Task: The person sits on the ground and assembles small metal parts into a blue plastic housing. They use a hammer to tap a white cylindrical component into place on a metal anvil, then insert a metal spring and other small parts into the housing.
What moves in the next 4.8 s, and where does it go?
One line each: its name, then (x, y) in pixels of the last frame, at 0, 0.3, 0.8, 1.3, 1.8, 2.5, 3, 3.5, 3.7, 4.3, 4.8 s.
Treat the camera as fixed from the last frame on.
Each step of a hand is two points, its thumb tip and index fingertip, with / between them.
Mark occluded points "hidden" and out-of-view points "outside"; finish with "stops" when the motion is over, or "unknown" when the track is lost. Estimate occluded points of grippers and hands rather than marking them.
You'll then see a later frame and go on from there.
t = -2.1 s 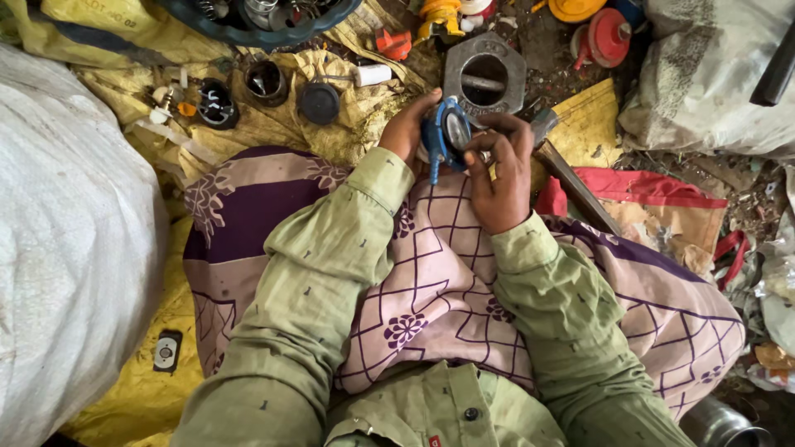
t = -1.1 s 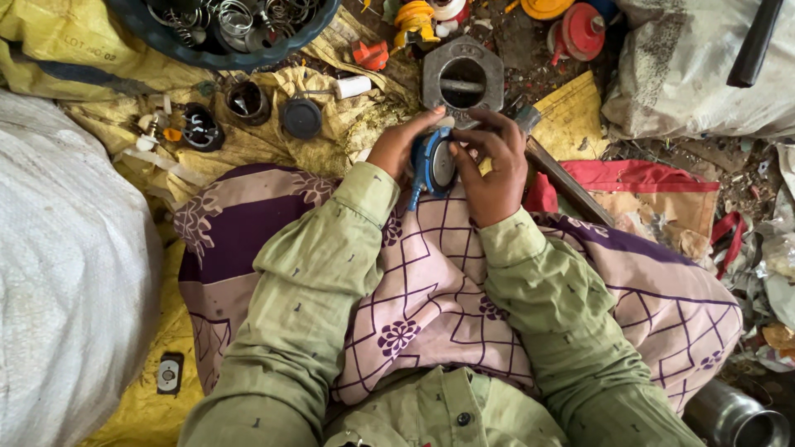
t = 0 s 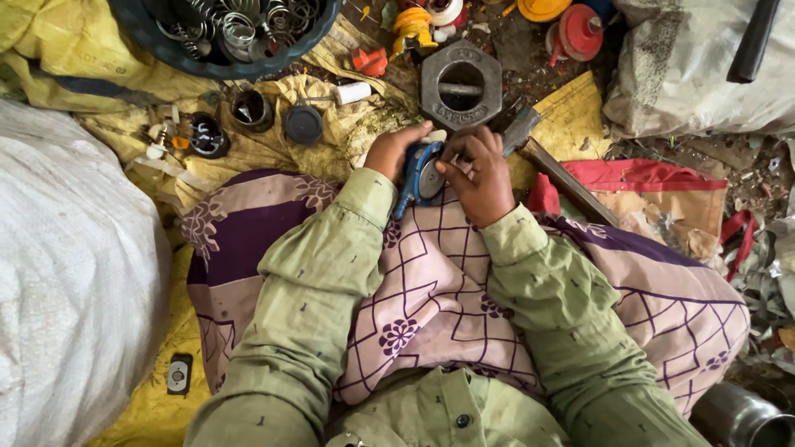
blue plastic regulator housing with white collar: (420, 171) (423, 168) (424, 160) (420, 161) (430, 157) (425, 158) (431, 152) (431, 155) stops
round metal disc with black rubber rim: (431, 179) (437, 173) (436, 163) (431, 166) (439, 165) (435, 165) hidden hidden hidden (440, 169) (443, 168)
left hand: (423, 120)/(434, 130) (425, 118)/(434, 132) (423, 114)/(427, 128) (415, 111)/(430, 128) (437, 111)/(443, 117) (427, 107)/(436, 126) (434, 109)/(434, 119) (435, 112)/(440, 122) (437, 113)/(440, 121) (434, 112)/(440, 126) (436, 112)/(443, 129)
right hand: (437, 167)/(448, 155) (443, 156)/(450, 142) (442, 151)/(447, 144) (444, 155)/(449, 147) (455, 149)/(456, 144) (444, 150)/(455, 149) (451, 148)/(457, 143) (454, 153)/(452, 144) (455, 153)/(453, 150) (453, 153)/(457, 151) (454, 159)/(461, 155)

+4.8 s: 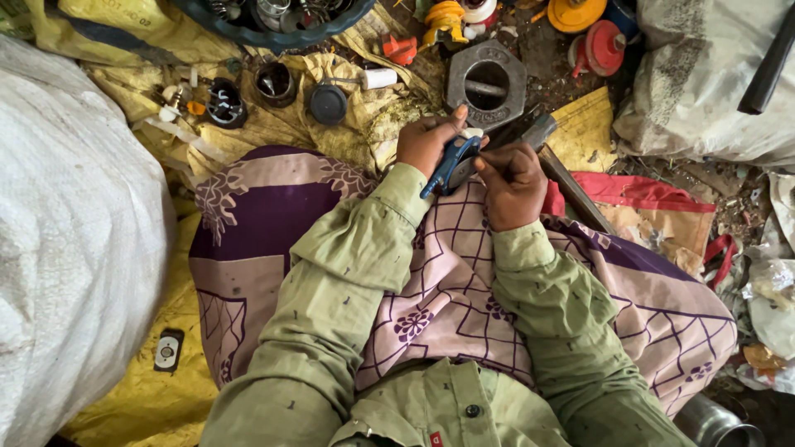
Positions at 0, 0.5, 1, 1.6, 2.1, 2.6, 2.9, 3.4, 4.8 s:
blue plastic regulator housing with white collar: (453, 160) (450, 152) (454, 156) (456, 151) (460, 154) (441, 152) (431, 147) (440, 153) (440, 155)
round metal disc with black rubber rim: (462, 171) (460, 162) hidden hidden hidden hidden (429, 148) (442, 160) (440, 165)
left hand: (461, 113)/(464, 131) (461, 108)/(459, 124) (467, 113)/(466, 123) (457, 111)/(461, 121) (469, 117)/(464, 123) (437, 109)/(441, 116) (419, 98)/(427, 99) (448, 104)/(449, 117) (446, 101)/(458, 118)
right hand: (476, 163)/(484, 160) (480, 160)/(484, 150) (475, 158)/(482, 147) (459, 166)/(468, 158) (468, 165)/(475, 164) (463, 161)/(467, 158) (449, 180)/(451, 177) (473, 157)/(478, 143) (460, 165)/(466, 146)

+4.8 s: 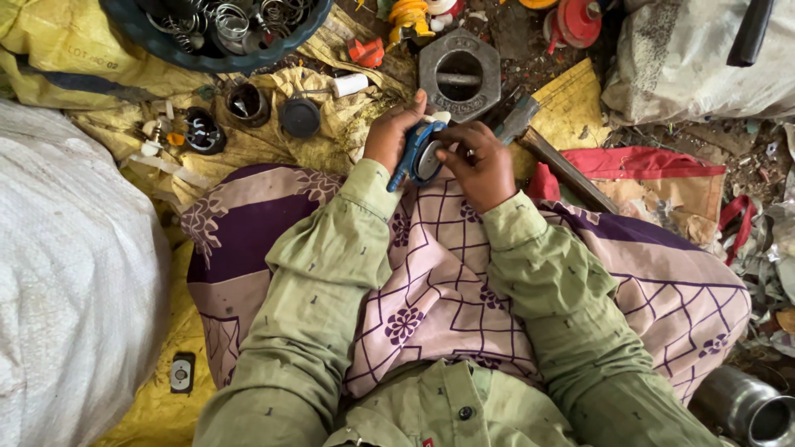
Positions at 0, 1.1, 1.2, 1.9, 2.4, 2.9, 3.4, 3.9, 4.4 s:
blue plastic regulator housing with white collar: (420, 149) (426, 151) (409, 137) (412, 99) (417, 105) (443, 153) (518, 122) (506, 149) (416, 61)
round metal disc with black rubber rim: (430, 159) (454, 144) (541, 96) (464, 112) (224, 20) stops
left hand: (417, 95)/(434, 110) (431, 103)/(440, 109) (402, 92)/(414, 95) (375, 68)/(395, 75) (382, 62)/(397, 64) (437, 109)/(453, 108) (396, 91)/(392, 78) (489, 193)/(485, 107) (431, 66)/(389, 20)
right hand: (440, 157)/(442, 137) (477, 140)/(487, 128) (562, 103)/(568, 100) (459, 106)/(471, 74) (504, 124)/(514, 103) (449, 178)/(484, 105) (552, 133)/(530, 90) (546, 127)/(502, 101) (606, 114)/(614, 98)

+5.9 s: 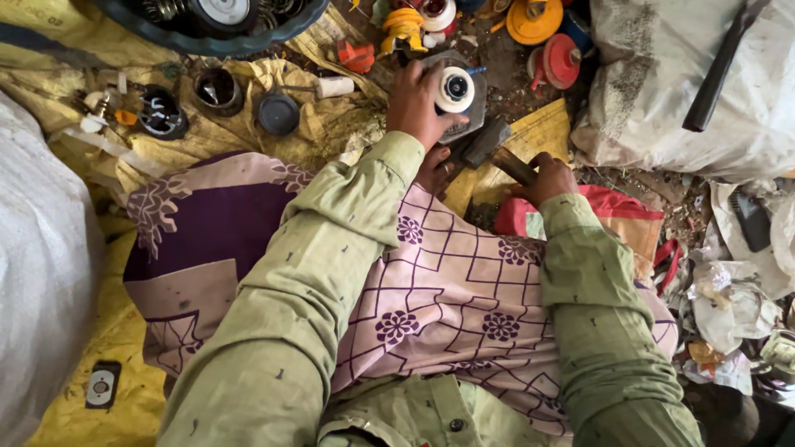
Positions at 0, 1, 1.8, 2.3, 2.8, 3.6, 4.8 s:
hammer with wooden handle: (507, 160) (497, 109) (542, 107) (557, 113) (538, 133) (511, 162) (511, 162)
left hand: (463, 125)/(440, 61) (457, 123)/(435, 44) (457, 132)/(439, 55) (457, 131)/(450, 60) (453, 129)/(453, 68) stops
right hand: (508, 190)/(535, 166) (498, 137)/(504, 164) (530, 138)/(525, 160) (543, 141)/(570, 163) (491, 105)/(511, 91) (507, 86)/(513, 86) (483, 128)/(492, 120)

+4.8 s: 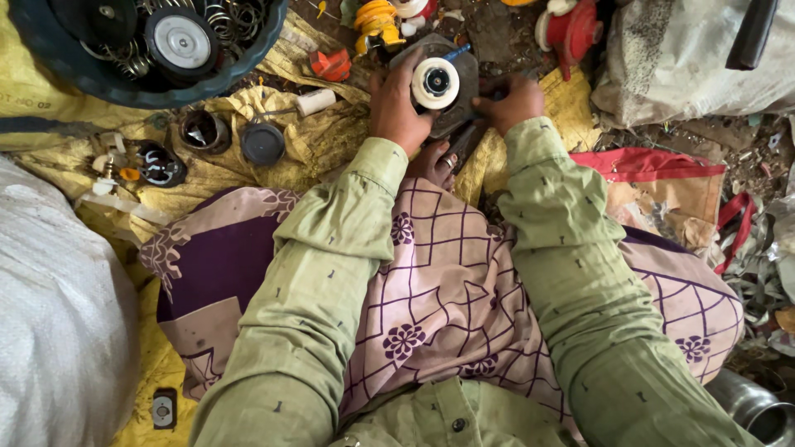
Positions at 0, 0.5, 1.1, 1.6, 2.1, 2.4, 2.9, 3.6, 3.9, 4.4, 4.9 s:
blue plastic regulator housing with white collar: (436, 83) (438, 79) (455, 79) (455, 76) (433, 80) (432, 75) (429, 72) (434, 76) (431, 75) (431, 78) (435, 81)
hammer with wooden handle: (500, 139) (500, 139) (500, 139) (500, 139) (500, 139) (509, 114) (510, 112) (516, 72) (453, 95) (492, 81) (507, 77)
left hand: (437, 110)/(420, 49) (436, 109)/(421, 50) (439, 98)/(434, 48) (440, 105)/(436, 54) (434, 109)/(410, 42) (437, 111)/(410, 36) (435, 104)/(409, 36) (438, 106)/(408, 39) (439, 106)/(406, 38) (435, 109)/(403, 39) (421, 109)/(410, 75)
right hand: (475, 102)/(484, 91) (479, 106)/(493, 90) (435, 134)/(432, 85) (316, 5)/outside (535, 145)/(565, 106) (522, 150)/(544, 125) (524, 141)/(548, 126) (580, 103)/(572, 108) (494, 118)/(518, 121) (511, 107)/(526, 118) (529, 107)/(537, 118)

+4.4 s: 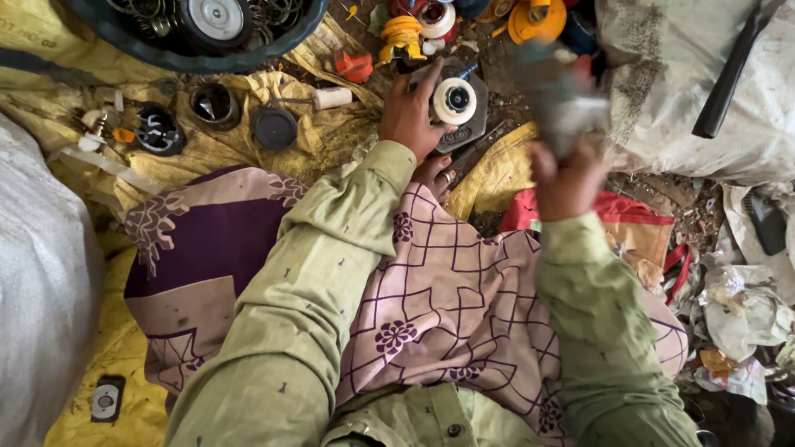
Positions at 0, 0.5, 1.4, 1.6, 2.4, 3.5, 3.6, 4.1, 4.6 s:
hammer with wooden handle: (562, 114) (576, 113) (527, 128) (524, 119) (631, 111) (576, 115) (687, 105) (542, 108) (482, 122)
left hand: (452, 129)/(437, 59) (437, 127)/(433, 94) (423, 119)/(425, 120) (428, 120)/(426, 119) (430, 126)/(425, 123) (428, 125)/(426, 121) (430, 125)/(426, 122) (424, 119)/(426, 119) (429, 116)/(430, 114)
right hand: (529, 140)/(539, 152) (547, 144)/(548, 155) (504, 150)/(518, 153) (501, 148)/(525, 158) (549, 152)/(541, 163) (534, 146)/(532, 162) (588, 156)/(572, 166) (515, 141)/(521, 153) (470, 151)/(492, 165)

